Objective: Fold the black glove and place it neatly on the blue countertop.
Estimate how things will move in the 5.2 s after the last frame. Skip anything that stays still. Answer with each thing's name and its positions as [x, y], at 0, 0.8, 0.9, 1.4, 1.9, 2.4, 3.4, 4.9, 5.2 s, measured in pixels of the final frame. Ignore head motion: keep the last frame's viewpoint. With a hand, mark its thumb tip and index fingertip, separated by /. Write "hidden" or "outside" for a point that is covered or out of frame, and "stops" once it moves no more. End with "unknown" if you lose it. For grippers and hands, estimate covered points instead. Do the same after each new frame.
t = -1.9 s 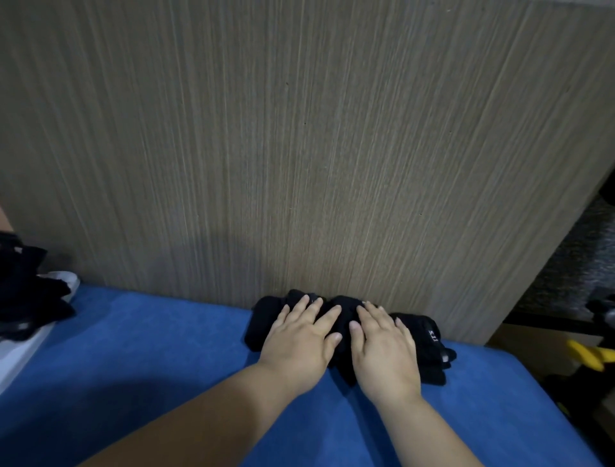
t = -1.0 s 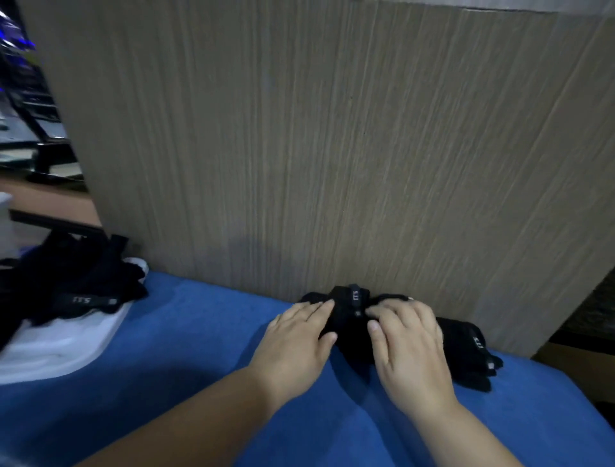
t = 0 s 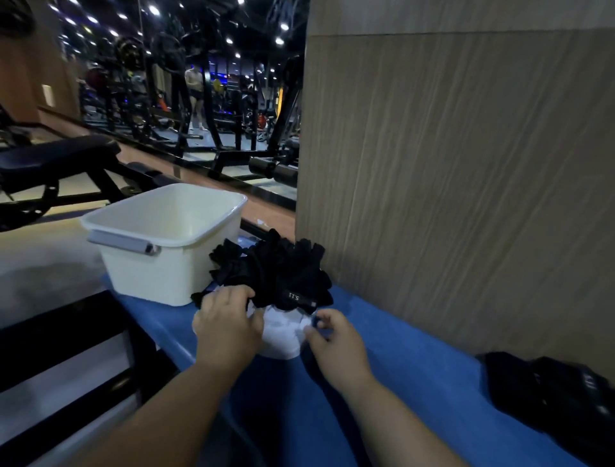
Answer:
black fingerless glove: [303, 279] [331, 301] [347, 321] [459, 412] [455, 413] [468, 406] outside outside outside
left hand: [259, 314]/[251, 303] [311, 299]/[299, 295] [333, 316]/[320, 310] [462, 415]/[459, 413] [495, 406]/[471, 385] [496, 413]/[492, 392] [508, 455]/[514, 458] outside outside
right hand: [305, 326]/[311, 318] [333, 322]/[330, 321] [355, 337]/[350, 335] [479, 418]/[478, 416] [491, 406]/[474, 392] [514, 392]/[508, 377] outside/[533, 457] outside/[546, 454] outside

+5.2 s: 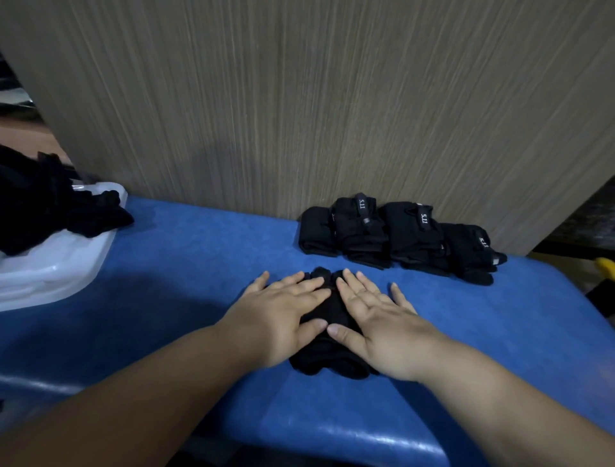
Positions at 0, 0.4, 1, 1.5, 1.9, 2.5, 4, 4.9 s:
black fingerless glove: [330, 325] [331, 321] [321, 324] [329, 327] [340, 326] [343, 326] [339, 330] [435, 326]
left hand: [325, 316]/[332, 279] [316, 313]/[331, 277] [306, 316]/[289, 306] [301, 303]/[313, 288] [326, 309]/[328, 296] [333, 314]/[317, 304] [325, 315]/[328, 274] [152, 239]/[138, 227]
right hand: [330, 326]/[338, 276] [331, 324]/[350, 271] [324, 322]/[312, 310] [316, 296]/[329, 287] [336, 299]/[340, 292] [335, 306]/[330, 299] [335, 314]/[333, 271] [188, 268]/[180, 259]

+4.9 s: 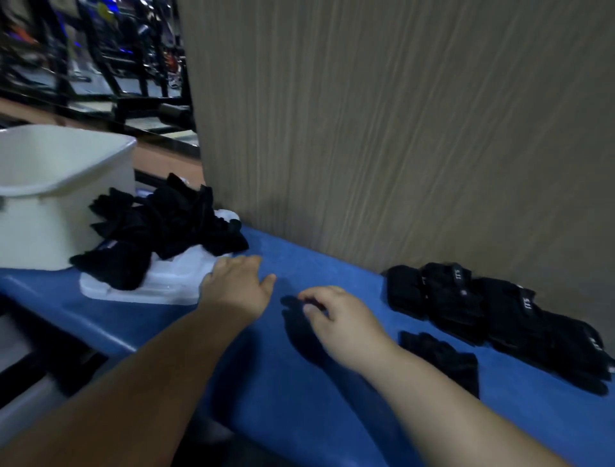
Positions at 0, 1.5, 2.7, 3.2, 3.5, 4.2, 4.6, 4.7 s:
black fingerless glove: [224, 238] [295, 299] [404, 356] [412, 362] [409, 367] [427, 354] [435, 358] [432, 356]
left hand: [273, 270]/[259, 256] [284, 294]/[293, 278] [389, 367]/[403, 358] [388, 349]/[402, 344] [403, 354]/[406, 345] [422, 379]/[432, 341] [436, 393]/[448, 343] [432, 387]/[442, 345]
right hand: [304, 303]/[294, 292] [293, 308]/[302, 307] [413, 380]/[429, 372] [443, 396]/[438, 371] [423, 395]/[430, 371] [434, 360]/[461, 365] [442, 353]/[469, 366] [443, 351]/[469, 364]

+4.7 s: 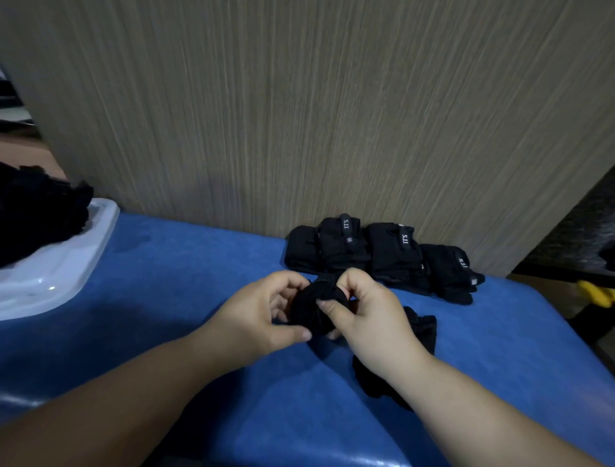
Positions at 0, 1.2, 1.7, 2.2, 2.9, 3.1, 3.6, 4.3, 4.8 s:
black fingerless glove: [315, 306] [322, 297] [305, 289] [315, 297] [298, 309] [298, 313] [299, 320] [296, 338] [297, 337]
left hand: [311, 335]/[316, 293] [312, 324]/[305, 305] [297, 294]/[281, 293] [275, 309]/[302, 272] [290, 292]/[281, 247] [291, 280]/[281, 245] [278, 281]/[282, 259] [293, 313]/[299, 293] [293, 321]/[295, 289]
right hand: [321, 299]/[341, 305] [338, 290]/[358, 305] [317, 301]/[342, 306] [326, 285]/[341, 264] [326, 290]/[324, 268] [327, 295]/[321, 268] [334, 316]/[313, 267] [302, 353]/[292, 302] [309, 364]/[290, 311]

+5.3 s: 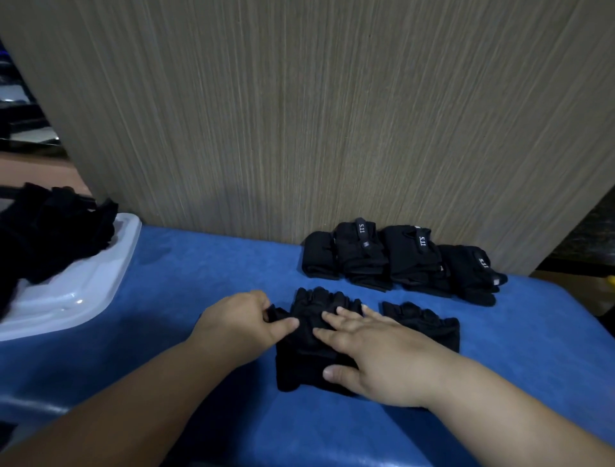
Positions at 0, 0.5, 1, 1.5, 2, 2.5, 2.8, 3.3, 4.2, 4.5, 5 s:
black fingerless glove: [423, 332] [423, 332] [423, 332] [422, 359] [394, 330] [344, 340] [338, 339] [337, 344] [338, 343] [336, 338] [341, 326]
black fingerless glove: [309, 342] [319, 343] [340, 342] [350, 344] [345, 345] [333, 346] [333, 348] [333, 353] [333, 351] [330, 346] [335, 333]
left hand: [297, 317]/[267, 318] [315, 329]/[321, 324] [328, 333]/[341, 326] [340, 331]/[353, 321] [341, 321]/[343, 327] [330, 311]/[316, 284] [320, 325]/[320, 285] [323, 334]/[343, 303] [314, 346]/[329, 312] [290, 358]/[335, 341] [329, 386]/[334, 302]
right hand: [321, 369]/[306, 321] [322, 364]/[312, 320] [433, 327]/[464, 328] [425, 338]/[424, 336] [380, 291]/[409, 252] [356, 333]/[346, 286] [352, 332]/[354, 318] [347, 342]/[339, 301] [383, 381]/[347, 345] [372, 357]/[352, 343] [370, 320]/[364, 327]

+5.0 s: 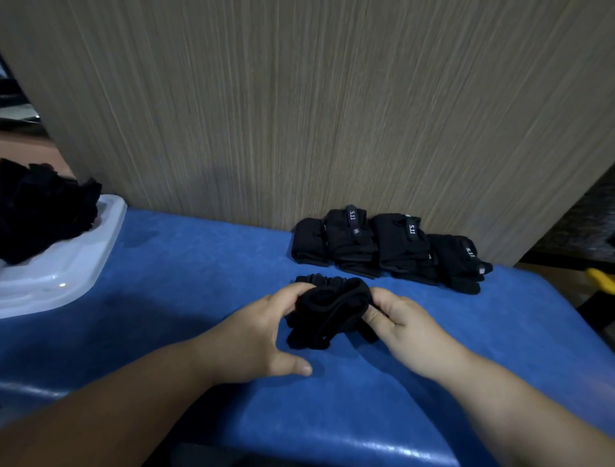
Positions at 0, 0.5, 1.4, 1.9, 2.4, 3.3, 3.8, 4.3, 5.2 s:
black fingerless glove: [329, 310] [326, 309] [327, 327] [329, 312] [331, 298] [467, 229] [451, 238] [444, 244] [447, 233]
black fingerless glove: [323, 318] [326, 311] [326, 328] [327, 314] [330, 299] [466, 231] [450, 239] [444, 245] [445, 235]
left hand: [315, 369]/[322, 287] [308, 302]/[315, 287] [307, 296]/[283, 301] [312, 285]/[299, 277] [316, 260]/[325, 262] [447, 214]/[439, 198] [443, 248]/[435, 219] [441, 247]/[433, 223] [430, 236]/[421, 209]
right hand: [358, 306]/[352, 312] [332, 320]/[340, 289] [329, 318]/[333, 287] [327, 308]/[336, 306] [337, 278]/[344, 285] [490, 219]/[494, 210] [468, 235]/[467, 215] [458, 244]/[452, 232] [468, 222]/[461, 212]

